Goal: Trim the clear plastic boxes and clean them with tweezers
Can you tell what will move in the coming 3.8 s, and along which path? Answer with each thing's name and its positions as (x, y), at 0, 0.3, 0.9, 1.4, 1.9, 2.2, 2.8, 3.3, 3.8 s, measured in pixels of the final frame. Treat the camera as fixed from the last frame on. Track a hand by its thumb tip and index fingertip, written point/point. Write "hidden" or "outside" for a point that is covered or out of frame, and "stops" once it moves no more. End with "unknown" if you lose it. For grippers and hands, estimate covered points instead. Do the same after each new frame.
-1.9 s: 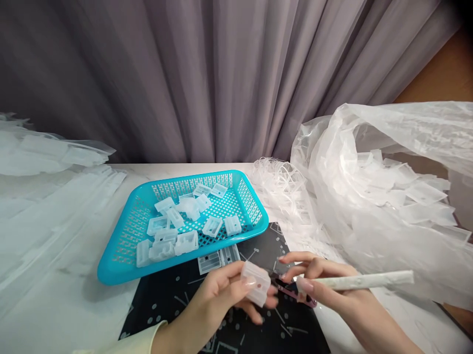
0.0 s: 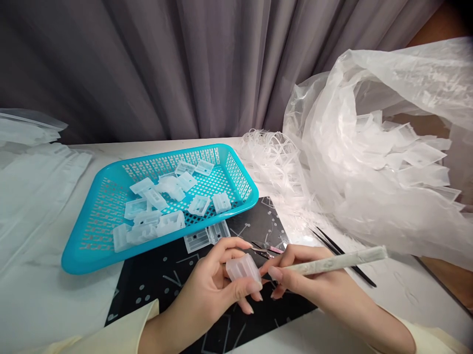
white pen-shaped craft knife: (329, 264) (341, 275) (313, 317) (305, 327) (319, 316) (323, 259) (324, 262) (335, 296) (325, 310)
clear plastic box: (244, 272) (249, 268) (246, 262) (246, 262) (245, 262) (243, 260) (244, 262) (248, 270) (252, 281)
left hand: (260, 276)/(251, 249) (266, 292)/(251, 248) (261, 274)/(250, 239) (262, 274)/(254, 243) (260, 273)/(254, 247) (259, 269)/(253, 245) (260, 269)/(256, 237) (262, 277)/(256, 235) (266, 295)/(264, 248)
right hand: (269, 270)/(286, 289) (268, 270)/(274, 290) (269, 274)/(265, 292) (268, 284)/(257, 287) (269, 276)/(261, 287) (267, 257)/(278, 275) (267, 260)/(276, 277) (267, 266)/(261, 280) (277, 254)/(275, 271)

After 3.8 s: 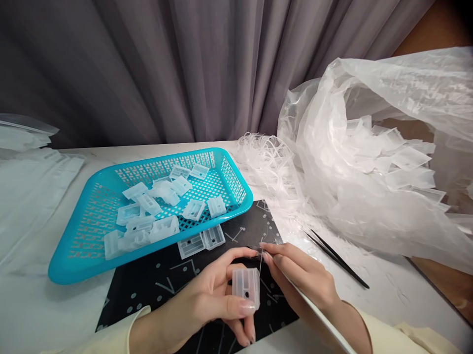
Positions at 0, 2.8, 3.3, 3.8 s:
white pen-shaped craft knife: (318, 315) hidden hidden (361, 352)
clear plastic box: (246, 287) (240, 319) (240, 319) (236, 312)
left hand: (259, 301)/(259, 253) (230, 351)/(263, 280) outside/(263, 280) outside/(254, 272)

